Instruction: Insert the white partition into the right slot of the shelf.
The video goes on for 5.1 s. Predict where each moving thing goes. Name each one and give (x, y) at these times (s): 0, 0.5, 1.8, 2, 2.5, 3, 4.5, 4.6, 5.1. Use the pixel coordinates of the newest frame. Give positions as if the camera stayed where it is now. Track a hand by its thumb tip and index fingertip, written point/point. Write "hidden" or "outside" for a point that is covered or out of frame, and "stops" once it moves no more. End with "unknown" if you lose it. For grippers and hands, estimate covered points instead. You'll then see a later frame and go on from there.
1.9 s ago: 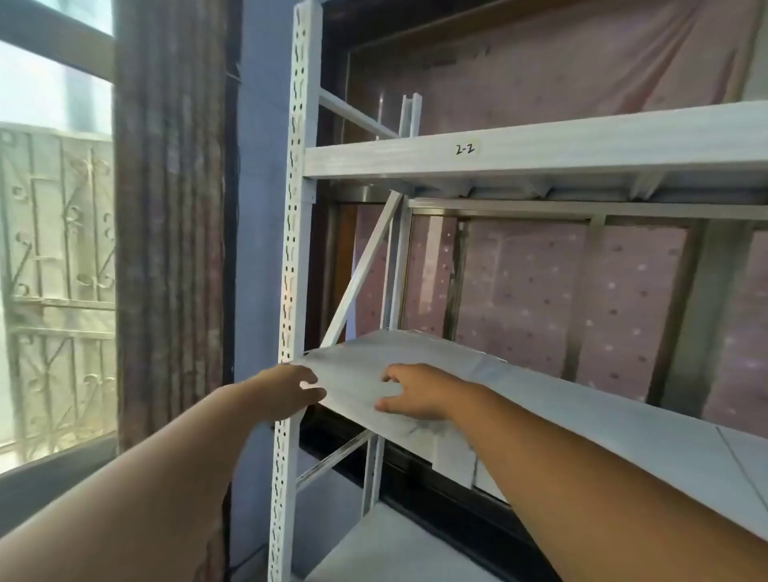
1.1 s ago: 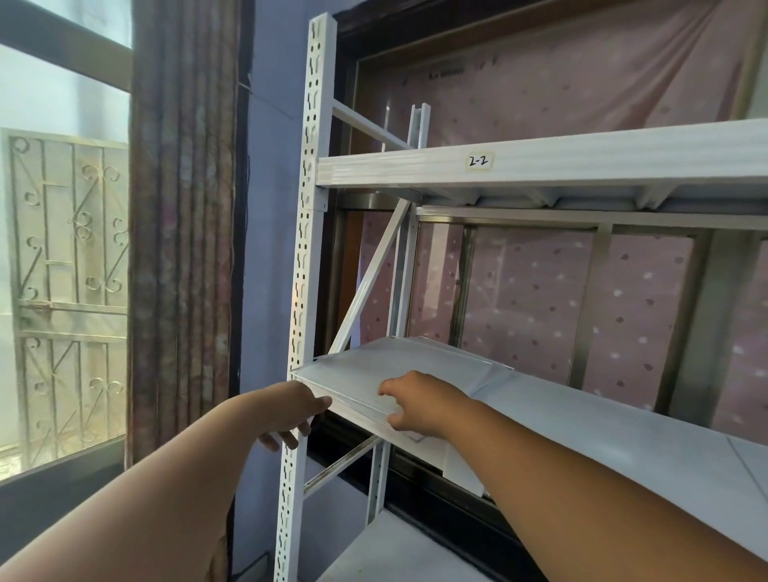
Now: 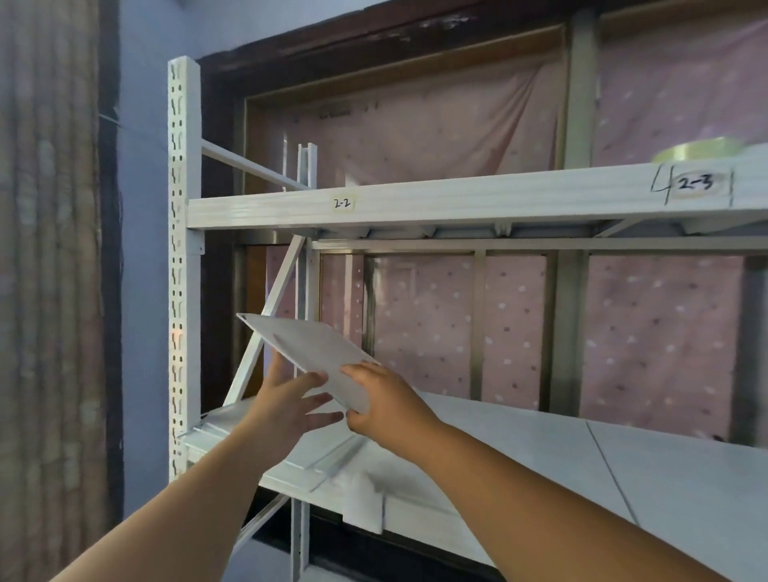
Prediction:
white translucent partition panel: (317, 355) (376, 347) outside outside outside outside outside outside outside
left hand: (334, 382)/(311, 332) (396, 366)/(368, 306) outside outside outside outside outside outside outside
right hand: (348, 410)/(343, 361) (389, 425)/(388, 359) outside outside outside outside outside outside outside

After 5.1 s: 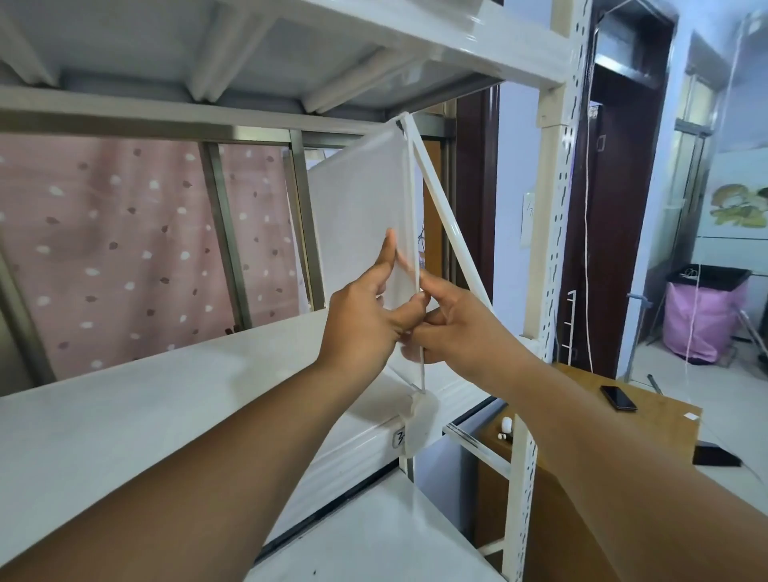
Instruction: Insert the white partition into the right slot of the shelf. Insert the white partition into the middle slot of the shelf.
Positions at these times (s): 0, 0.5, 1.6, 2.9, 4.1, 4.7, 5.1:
white translucent partition panel: (366, 246) (371, 253) (356, 268) stops
left hand: (424, 294)/(389, 230) (422, 305)/(387, 248) (406, 299)/(348, 252) outside unknown
right hand: (409, 337)/(392, 282) (405, 346)/(393, 285) (399, 326)/(418, 276) (178, 306)/(221, 216) unknown

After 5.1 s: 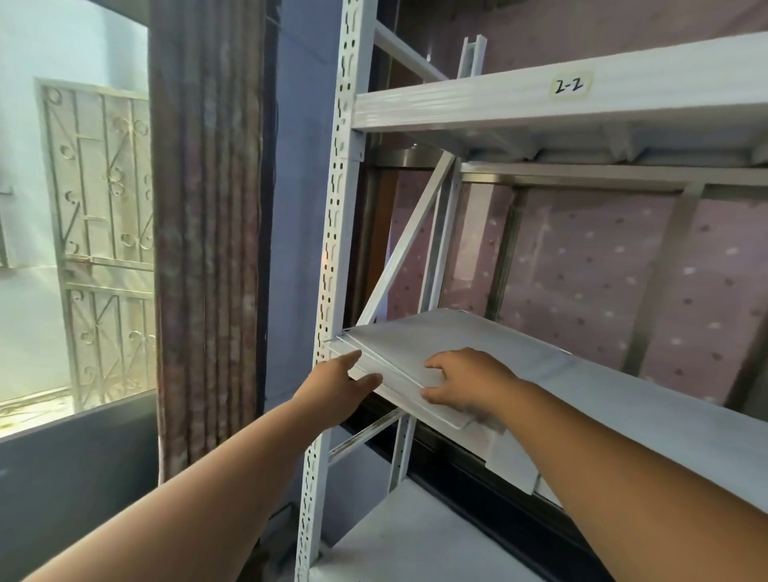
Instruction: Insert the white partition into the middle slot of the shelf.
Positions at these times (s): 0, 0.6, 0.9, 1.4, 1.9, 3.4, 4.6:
white translucent partition panel: (446, 356) (449, 325) (541, 296) outside outside outside outside
left hand: (381, 373)/(359, 349) (465, 334)/(458, 319) (597, 321)/(585, 270) outside outside outside (506, 380)/(489, 324)
right hand: (420, 391)/(426, 357) (499, 373)/(486, 337) (620, 382)/(603, 334) outside outside outside (622, 382)/(629, 350)

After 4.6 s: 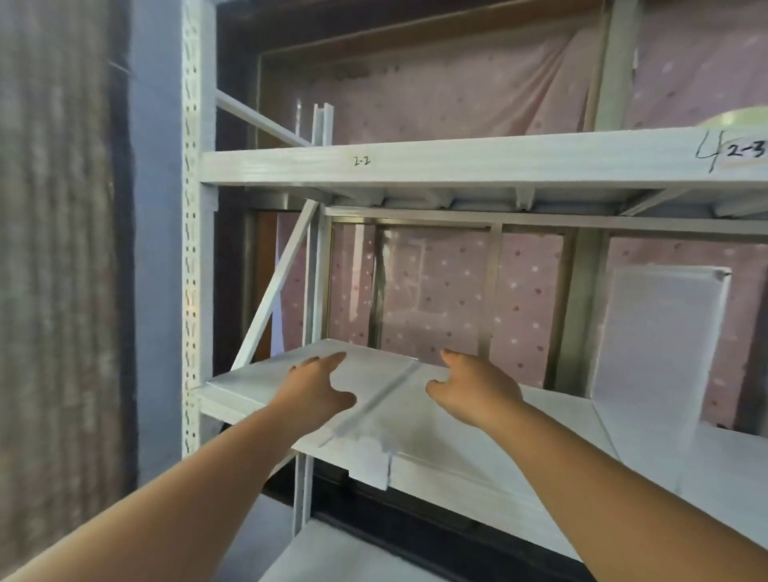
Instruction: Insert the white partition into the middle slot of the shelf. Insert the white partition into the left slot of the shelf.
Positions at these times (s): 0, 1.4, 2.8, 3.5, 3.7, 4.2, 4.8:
white translucent partition panel: (314, 382) (321, 363) (400, 312) (404, 311) (399, 311) (406, 320) (408, 322)
left hand: (354, 395)/(341, 348) (257, 388)/(251, 383) (380, 343)/(392, 333) (383, 350)/(394, 329) (378, 354)/(390, 317) (379, 361)/(388, 335) (380, 420)/(369, 365)
right hand: (430, 379)/(440, 353) (342, 385)/(329, 388) (362, 369)/(374, 325) (367, 375)/(390, 334) (367, 378)/(390, 337) (369, 391)/(397, 347) (370, 421)/(400, 371)

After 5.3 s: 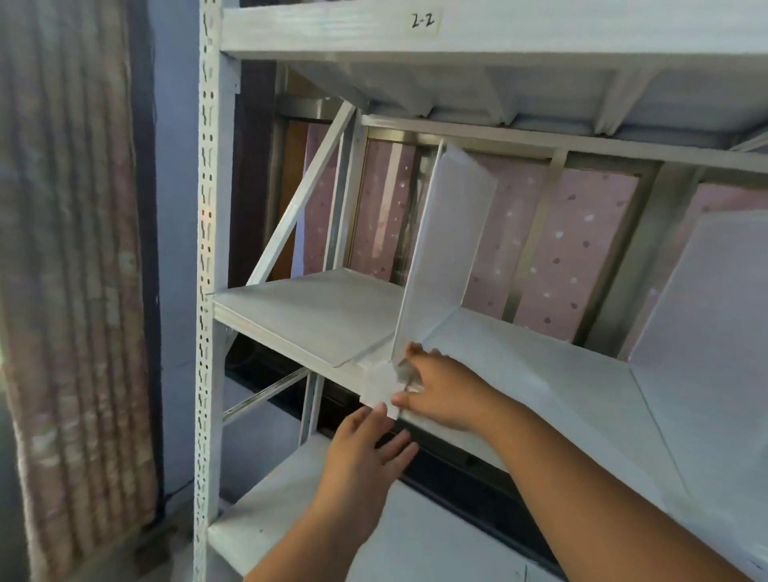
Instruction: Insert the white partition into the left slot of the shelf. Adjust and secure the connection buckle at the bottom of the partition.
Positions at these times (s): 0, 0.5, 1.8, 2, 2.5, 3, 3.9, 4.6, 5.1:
left hand: (388, 409)/(386, 408) (382, 393)/(413, 391) (531, 464)/(568, 494) (621, 493)/(655, 540) (640, 484)/(693, 528) (641, 500)/(690, 534) (651, 502)/(693, 528) outside outside
right hand: (390, 395)/(407, 345) (386, 391)/(404, 365) (585, 495)/(563, 466) outside (740, 560)/(754, 497) (740, 561)/(755, 508) (752, 558)/(765, 524) outside outside

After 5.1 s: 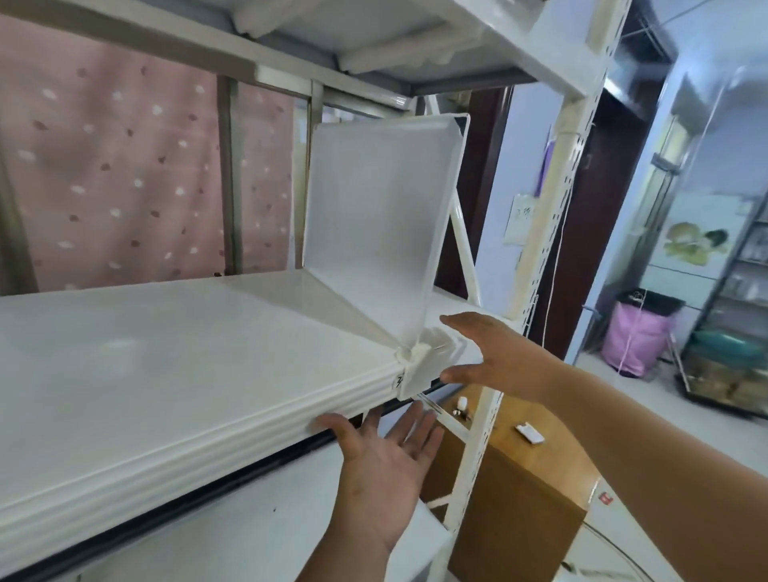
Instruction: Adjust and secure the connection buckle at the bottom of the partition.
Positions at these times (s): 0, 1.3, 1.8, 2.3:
left hand: (341, 391)/(388, 384) (358, 389)/(382, 350) (370, 383)/(383, 362) (335, 396)/(349, 412)
right hand: (441, 372)/(442, 314) (424, 353)/(420, 326) (417, 363)/(423, 324) (416, 361)/(433, 344)

